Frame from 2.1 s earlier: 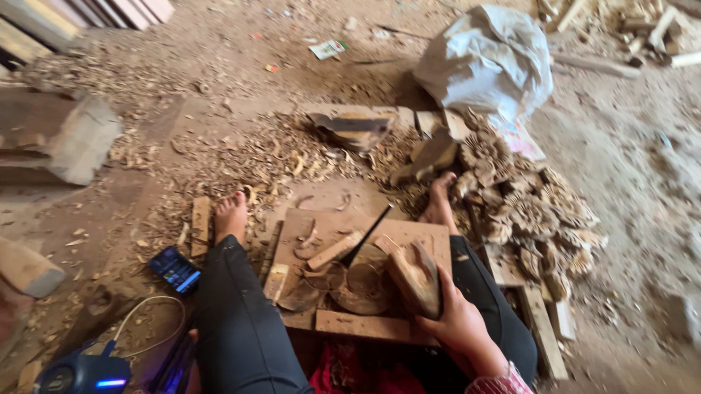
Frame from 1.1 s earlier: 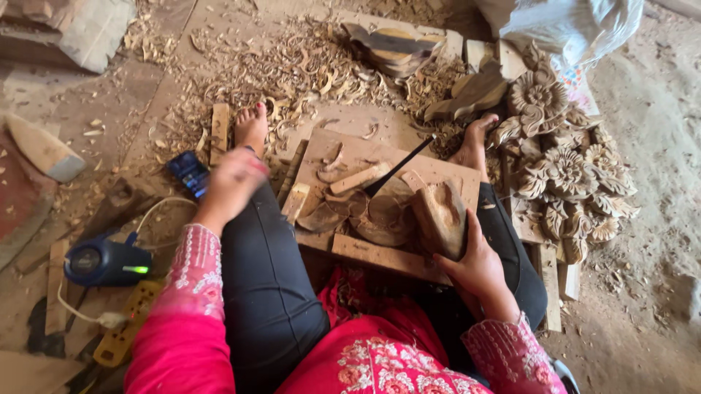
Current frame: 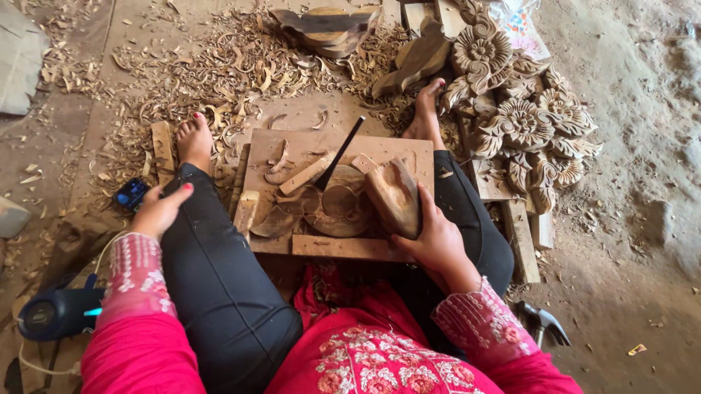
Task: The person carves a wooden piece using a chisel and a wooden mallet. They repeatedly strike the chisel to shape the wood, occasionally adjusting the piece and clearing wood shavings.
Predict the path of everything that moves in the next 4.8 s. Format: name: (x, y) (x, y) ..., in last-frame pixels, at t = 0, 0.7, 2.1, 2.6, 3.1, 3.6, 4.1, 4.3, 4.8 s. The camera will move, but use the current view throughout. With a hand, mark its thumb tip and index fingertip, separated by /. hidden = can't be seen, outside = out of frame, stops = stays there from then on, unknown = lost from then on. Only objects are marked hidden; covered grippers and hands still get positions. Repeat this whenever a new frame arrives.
steel chisel: (341, 152) (341, 152) (341, 152) (349, 148) (350, 146) (294, 188) (287, 154) (287, 187) (276, 206)
left hand: (191, 183)/(183, 186) (210, 104)/(194, 107) (226, 214)/(204, 198) (358, 150)/(351, 145) (352, 152)/(354, 150) (327, 191)/(313, 177) (298, 153)/(299, 156) (289, 180)/(292, 179) (287, 201)/(276, 199)
right hand: (394, 240)/(423, 185) (396, 241)/(424, 184) (394, 233)/(427, 181) (397, 238)/(429, 184) (398, 238)/(430, 184) (403, 238)/(437, 187) stops

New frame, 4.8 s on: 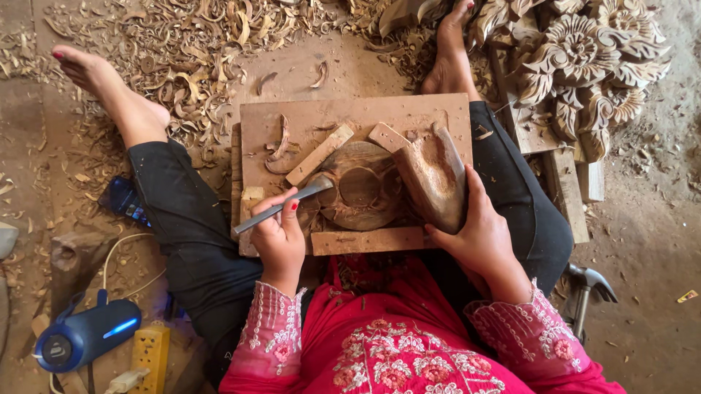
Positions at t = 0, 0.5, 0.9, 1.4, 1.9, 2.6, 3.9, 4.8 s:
wooden mallet: (433, 178) (431, 178) (432, 177) (415, 131) (347, 160) (326, 179) (551, 174) (536, 68)
steel chisel: (282, 206) (288, 207) (294, 206) (305, 194) hidden hidden (405, 151) (389, 139)
left hand: (294, 202)/(281, 200) (302, 202)/(288, 199) (310, 198)/(297, 192) (325, 187)/(313, 180) (340, 175)/(326, 157) (333, 168)/(321, 164) (399, 151)/(406, 163) (382, 136)/(388, 148)
right hand: (430, 230)/(473, 163) (429, 230)/(472, 164) (431, 231)/(473, 164) (418, 207)/(462, 125) (363, 174)/(310, 179) (344, 182)/(279, 213) (527, 223)/(587, 169) (488, 135)/(546, 70)

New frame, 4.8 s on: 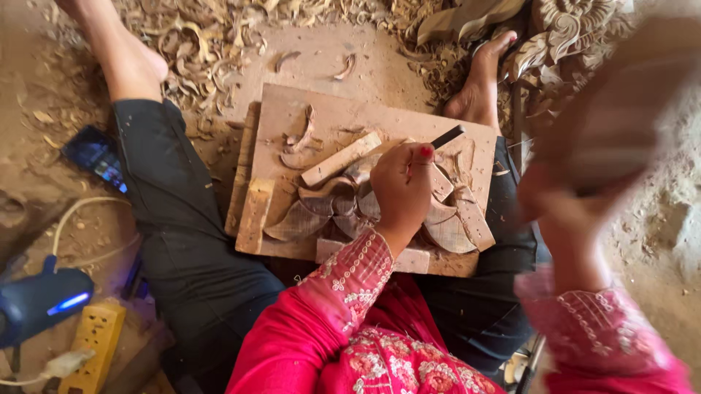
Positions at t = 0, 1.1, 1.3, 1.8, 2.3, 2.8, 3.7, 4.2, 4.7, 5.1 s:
wooden mallet: (608, 120) (454, 221) (453, 220) (555, 210) (471, 193) (533, 197) (509, 214) (607, 227) (500, 211) (528, 231)
steel chisel: (425, 150) (323, 204) (328, 207) (367, 189) (261, 144) (329, 178) (339, 157) (358, 184) (260, 126) (335, 150)
left hand: (426, 148)/(424, 160) (348, 198)/(343, 197) (348, 199)/(347, 198) (359, 182)/(363, 177) (305, 140)/(302, 139) (338, 175)/(337, 173) (355, 169)/(352, 167) (357, 169)/(354, 170) (289, 126)/(285, 122) (356, 158)/(350, 155)
right hand: (535, 172)/(618, 125) (458, 272)/(495, 210) (457, 271)/(494, 210) (512, 301)/(590, 207) (466, 273)/(514, 168) (513, 312)/(613, 209) (499, 272)/(554, 199) (499, 316)/(569, 209) (491, 274)/(541, 195) (515, 283)/(571, 220)

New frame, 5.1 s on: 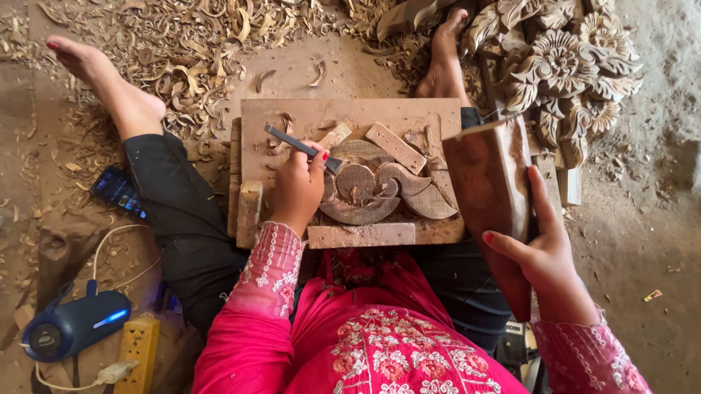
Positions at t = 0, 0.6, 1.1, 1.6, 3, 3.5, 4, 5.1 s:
wooden mallet: (491, 188) (360, 165) (450, 204) (434, 206) (392, 119) (440, 202) (435, 200) (491, 225)
steel chisel: (303, 148) (283, 165) (266, 180) (276, 169) hidden (242, 193) (306, 196) (423, 227)
left hand: (323, 152)/(319, 151) (345, 156)/(338, 149) (294, 176)/(286, 175) (298, 167)/(291, 166) (331, 158)/(329, 170) (262, 188)/(252, 188) (313, 192)/(315, 190) (447, 250)/(449, 235)
right hand: (486, 239)/(530, 170) (402, 227)/(392, 138) (452, 252)/(485, 180) (438, 256)/(471, 188) (428, 158)/(427, 110) (447, 246)/(474, 180) (441, 247)/(469, 183) (485, 277)/(531, 212)

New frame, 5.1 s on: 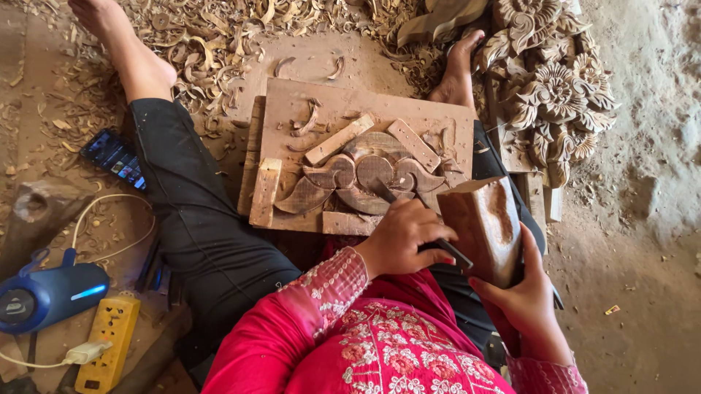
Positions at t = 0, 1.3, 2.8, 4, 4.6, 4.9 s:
wooden mallet: (483, 233) (603, 357) (497, 237) (560, 229) (606, 291) (622, 296)
steel chisel: (423, 228) (412, 228) (406, 220) (409, 196) (408, 203) (404, 201)
left hand: (445, 253)/(447, 237) (422, 240)/(409, 230) (441, 241)/(435, 235) (441, 202)/(427, 210) (431, 209)/(421, 214) (430, 209)/(416, 215)
right hand: (473, 282)/(521, 225) (474, 326)/(506, 285) (471, 277)/(530, 230) (517, 285)/(601, 224) (490, 276)/(547, 208) (465, 273)/(528, 212)

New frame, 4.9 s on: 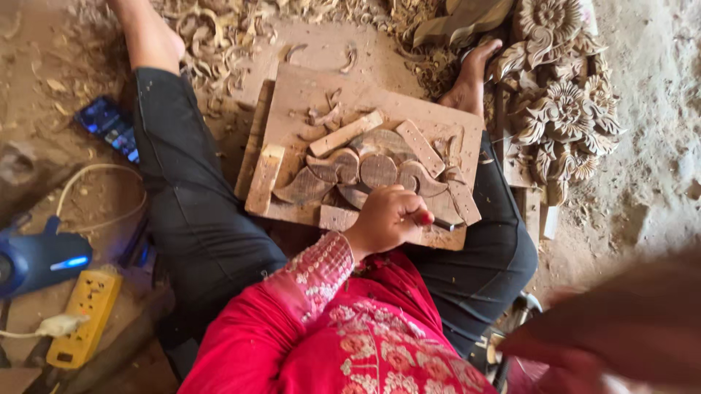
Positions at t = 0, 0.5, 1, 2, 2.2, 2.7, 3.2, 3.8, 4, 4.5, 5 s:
wooden mallet: (613, 323) (485, 219) (442, 218) (443, 217) (442, 216) (563, 226) (464, 235) (509, 251) (520, 255) (453, 242) (455, 217)
steel chisel: (407, 210) (402, 202) (393, 210) (387, 230) (384, 227) (384, 209) (324, 163) (415, 215) (410, 211) (383, 190) (350, 164)
left hand: (434, 221)/(417, 225) (432, 207)/(416, 214) (392, 164)/(385, 197) (419, 266)/(401, 251) (416, 262)/(399, 248) (410, 217)/(398, 221) (314, 157)/(331, 174) (450, 261)/(446, 244) (445, 245)/(438, 232) (422, 219)/(410, 218) (348, 174)/(354, 173)
right hand: (461, 287)/(528, 232) (454, 261)/(508, 207) (431, 261)/(463, 207) (432, 259)/(466, 209) (433, 259)/(466, 209) (455, 276)/(493, 210) (457, 300)/(508, 225) (484, 293)/(545, 243) (491, 301)/(559, 247) (437, 298)/(501, 247) (440, 259)/(489, 207)

